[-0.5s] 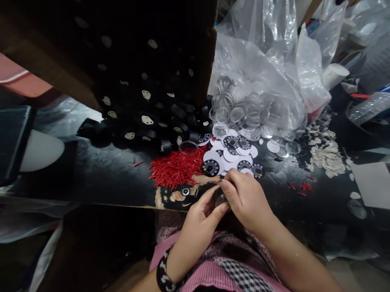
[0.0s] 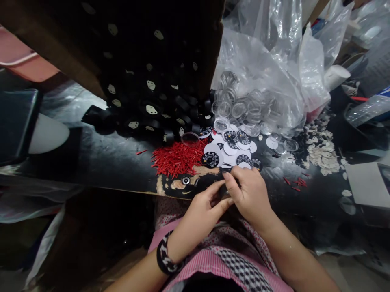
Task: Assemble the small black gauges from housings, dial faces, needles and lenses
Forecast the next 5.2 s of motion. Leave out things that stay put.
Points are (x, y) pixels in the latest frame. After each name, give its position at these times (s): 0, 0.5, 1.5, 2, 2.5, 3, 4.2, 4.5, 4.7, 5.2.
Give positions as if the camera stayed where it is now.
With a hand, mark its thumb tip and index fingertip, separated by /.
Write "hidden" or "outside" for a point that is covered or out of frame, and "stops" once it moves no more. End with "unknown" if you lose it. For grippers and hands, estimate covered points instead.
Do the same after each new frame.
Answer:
black gauge housing: hidden hidden (156, 139) (166, 164) (202, 172) (208, 172) (170, 178) (170, 178) (170, 178) (175, 184)
black printed dial face: (211, 160) (211, 160) (211, 160) (211, 159) (219, 159) (211, 171) (172, 176) (171, 175) (172, 176) (176, 183)
left hand: (235, 197)/(235, 181) (240, 198)/(239, 181) (168, 141)/(160, 124) (163, 164)/(160, 153) (185, 160)/(205, 162) (207, 174)/(207, 159) (170, 176)/(173, 167) (170, 177)/(172, 167) (170, 178)/(173, 168) (174, 184)/(174, 174)
right hand: (227, 172)/(234, 188) (236, 171)/(241, 187) (218, 186)/(219, 196) (213, 163)/(210, 152) (228, 159)/(223, 159) (216, 165)/(219, 166) (203, 167)/(205, 169) (198, 166)/(202, 167) (206, 165)/(206, 168) (199, 170)/(201, 171)

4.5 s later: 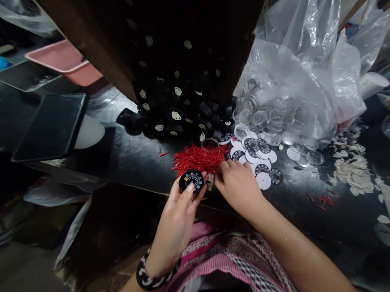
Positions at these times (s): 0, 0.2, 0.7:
black gauge housing: (191, 182) (192, 183) (196, 189)
black printed dial face: (193, 180) (193, 181) (197, 188)

